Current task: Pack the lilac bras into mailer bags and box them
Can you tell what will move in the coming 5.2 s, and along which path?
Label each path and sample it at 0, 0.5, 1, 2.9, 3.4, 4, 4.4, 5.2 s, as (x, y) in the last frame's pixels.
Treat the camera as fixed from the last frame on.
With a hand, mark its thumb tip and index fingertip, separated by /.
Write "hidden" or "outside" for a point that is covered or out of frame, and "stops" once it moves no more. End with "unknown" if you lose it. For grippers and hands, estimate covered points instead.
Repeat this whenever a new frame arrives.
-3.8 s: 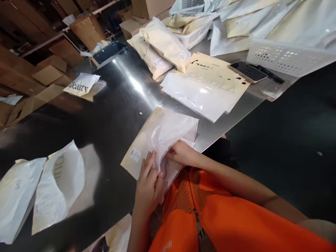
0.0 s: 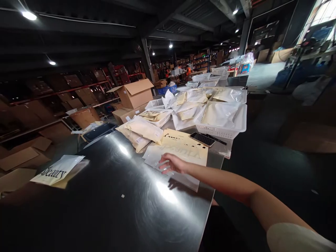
mailer bag marked 7219: hidden hidden hidden hidden hidden (37, 193) (139, 228) (144, 231)
right hand: (160, 156)/(161, 159) (172, 238)/(165, 227) unknown

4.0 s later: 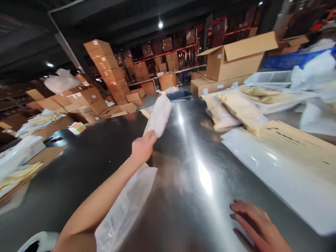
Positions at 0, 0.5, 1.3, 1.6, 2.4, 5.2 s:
mailer bag marked 7219: (159, 118) (227, 196) (238, 205) (249, 213) (310, 237) (203, 182)
lilac bra: hidden hidden hidden hidden (261, 234) (233, 201)
left hand: (147, 141)/(153, 137) outside (237, 236)/(235, 251) (159, 210)/(150, 213) (230, 192)/(218, 213) (183, 182)/(176, 171)
right hand: (236, 219)/(231, 210) (272, 242)/outside outside outside (305, 229)/(322, 230) (223, 170)/(224, 166)

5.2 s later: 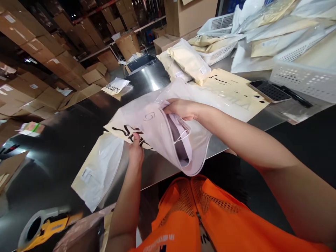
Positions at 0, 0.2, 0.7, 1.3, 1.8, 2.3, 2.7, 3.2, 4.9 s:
lilac bra: (176, 133) (174, 127) (171, 117) (174, 136) (169, 138) (157, 158) (158, 158) (155, 157) (173, 154)

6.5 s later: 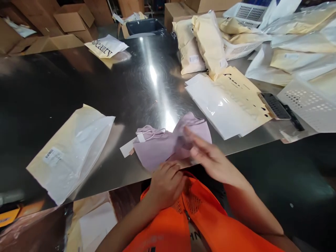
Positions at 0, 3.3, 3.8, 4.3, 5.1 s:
cream and clear mailer bag with label: (72, 153) (189, 135) (181, 126) (182, 130) (177, 135)
lilac bra: (172, 143) hidden (170, 134) (167, 142) (171, 146)
left hand: (183, 176)/(183, 175) (170, 151)/(171, 135) (155, 122)/(151, 108) (161, 144)/(164, 130) (142, 173)/(135, 186)

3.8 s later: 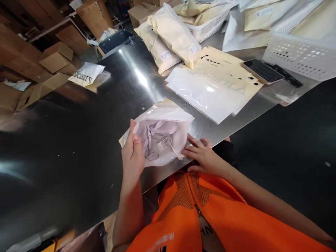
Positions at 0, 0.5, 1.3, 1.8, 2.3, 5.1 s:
cream and clear mailer bag with label: (158, 132) (160, 135) (156, 141) (153, 152) (153, 155) (145, 149)
lilac bra: (160, 139) (162, 146) (168, 148) hidden hidden hidden
left hand: (136, 134)/(131, 121) (151, 152)/(152, 137) (144, 183)/(143, 197) unknown
right hand: (187, 163)/(183, 153) (177, 149)/(174, 144) (146, 178)/(158, 188) (199, 122)/(198, 136) (171, 112)/(176, 117) (171, 158)/(170, 162)

